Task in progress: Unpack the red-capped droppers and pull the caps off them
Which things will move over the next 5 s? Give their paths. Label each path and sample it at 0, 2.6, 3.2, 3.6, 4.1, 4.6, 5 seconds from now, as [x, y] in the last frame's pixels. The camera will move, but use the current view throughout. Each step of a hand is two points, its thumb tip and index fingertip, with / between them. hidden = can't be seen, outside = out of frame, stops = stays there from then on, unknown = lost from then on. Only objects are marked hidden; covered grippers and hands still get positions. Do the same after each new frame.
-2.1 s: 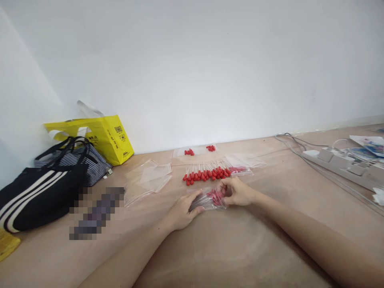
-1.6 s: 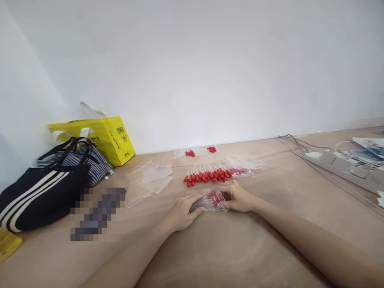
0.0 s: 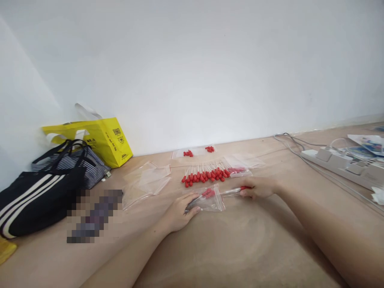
bunch of red-capped droppers: [206, 194] [206, 194] [206, 194] [206, 194] [207, 199] [217, 197] [237, 176]
left hand: [199, 209]/[200, 196] [186, 174]/[183, 177] [192, 203]/[194, 192] [200, 219]/[205, 201] [200, 220]/[205, 200] [200, 220]/[203, 199] [199, 220]/[202, 201]

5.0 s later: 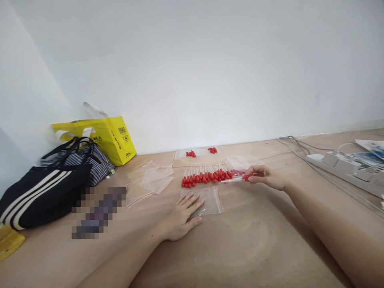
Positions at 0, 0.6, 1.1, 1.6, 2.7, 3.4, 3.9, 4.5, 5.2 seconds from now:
clear zip bag: [205, 201] [210, 207] [199, 202] [206, 208] [253, 165] stops
clear zip bag: [237, 169] [237, 169] [237, 169] [237, 169] [237, 172] [231, 160] [197, 213] [198, 206] [198, 206]
bunch of red-capped droppers: [240, 178] [204, 190] [175, 180] [179, 180] stops
left hand: [201, 220]/[204, 202] [208, 187]/[210, 190] [182, 174]/[180, 177] [184, 173]/[182, 173] [180, 181]/[181, 179] [179, 179]/[180, 177] [195, 198]/[200, 198] [203, 222]/[208, 203] [203, 222]/[208, 205]
right hand: [247, 181]/[245, 179] [211, 199]/[209, 195] [215, 203]/[221, 203] [220, 199]/[225, 196] [239, 179]/[239, 177] [247, 166]/[248, 166] [219, 205]/[212, 208] [218, 204]/[214, 205] [217, 205]/[215, 207]

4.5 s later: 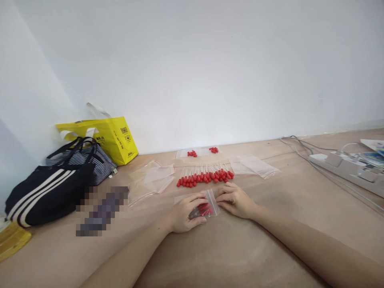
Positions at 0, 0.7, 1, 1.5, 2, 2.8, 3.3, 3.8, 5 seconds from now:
clear zip bag: [199, 205] [199, 205] [200, 205] [201, 210] [202, 212] [205, 207] [204, 203] [204, 204] [208, 200]
bunch of red-capped droppers: hidden hidden hidden hidden hidden hidden hidden [212, 200] [227, 187]
left hand: [205, 221]/[210, 203] [205, 221]/[209, 204] [205, 211]/[210, 201] [212, 200]/[215, 201] [213, 201]/[211, 207] [206, 219]/[210, 197] [205, 212]/[208, 194] stops
right hand: [219, 203]/[216, 204] [218, 204]/[216, 206] [216, 202]/[214, 205] [218, 203]/[219, 208] [215, 202]/[220, 209] [219, 200]/[215, 203] [218, 206]/[208, 192] [215, 214]/[214, 206] [230, 188]/[233, 184]

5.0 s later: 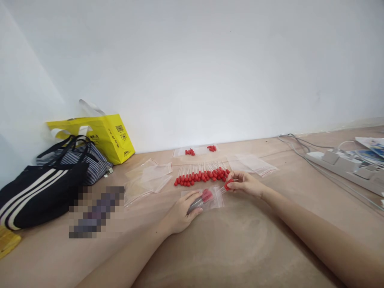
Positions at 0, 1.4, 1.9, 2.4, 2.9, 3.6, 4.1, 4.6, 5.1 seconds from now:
bunch of red-capped droppers: [224, 186] [234, 173] stops
bunch of red-capped droppers: [206, 196] [206, 196] [207, 199] [216, 194] [236, 165] [188, 176] [184, 174] [184, 178] [184, 178]
left hand: [201, 209]/[204, 195] [201, 210]/[205, 193] [201, 210]/[205, 192] [201, 211]/[206, 193] [202, 206]/[206, 192] [193, 170]/[192, 170] [189, 162]/[189, 164] unknown
right hand: [228, 187]/[231, 183] [222, 190]/[222, 192] [210, 205]/[210, 199] [217, 202]/[219, 196] [240, 170]/[241, 167] [222, 190]/[219, 191] [222, 196]/[223, 200] [219, 197]/[220, 202] [216, 201]/[214, 200]

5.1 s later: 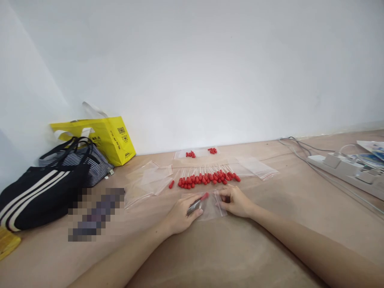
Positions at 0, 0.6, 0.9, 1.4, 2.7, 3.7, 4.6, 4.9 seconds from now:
clear zip bag: [207, 206] [208, 207] [209, 208] [209, 208] [207, 209] [249, 166] stops
red-capped dropper: [201, 199] [206, 202] [209, 199] [221, 195] [234, 175] hidden hidden hidden
clear dropper tube: [175, 175] [175, 175] [175, 175] [175, 175] [175, 175] [177, 175] [200, 189] [211, 194]
red dropper cap: [172, 185] [172, 185] [172, 185] [172, 185] [172, 185] [173, 184] [187, 190] [202, 193]
left hand: [202, 211]/[205, 198] [204, 218]/[209, 200] [205, 217]/[209, 199] [203, 217]/[204, 196] [200, 214]/[203, 202] [178, 191]/[178, 187] [185, 190]/[185, 182] [201, 195]/[203, 189]
right hand: [217, 204]/[214, 202] [210, 203]/[213, 202] [213, 202]/[214, 201] [227, 196]/[229, 193] [213, 198]/[222, 200] [257, 171]/[252, 167] [224, 196]/[218, 182] [213, 196]/[208, 187]

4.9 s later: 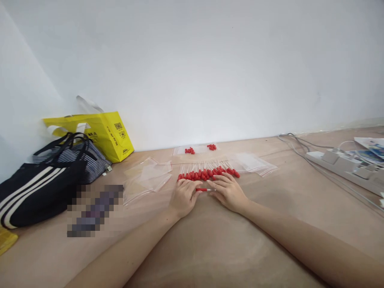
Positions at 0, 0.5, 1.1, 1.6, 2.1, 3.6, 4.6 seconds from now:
red dropper cap: [201, 190] [204, 189] [205, 191] [206, 192] [205, 193] [197, 195] [182, 189]
left hand: [201, 191]/[202, 185] [203, 191]/[207, 187] [203, 191]/[205, 191] [199, 192]/[202, 197] [199, 193]/[203, 197] [199, 197]/[202, 196] [186, 190]/[178, 190]
right hand: [212, 192]/[207, 184] [212, 190]/[207, 191] [214, 191]/[208, 193] [214, 191]/[209, 195] [214, 193]/[209, 196] [214, 197]/[210, 196] [213, 192]/[212, 191]

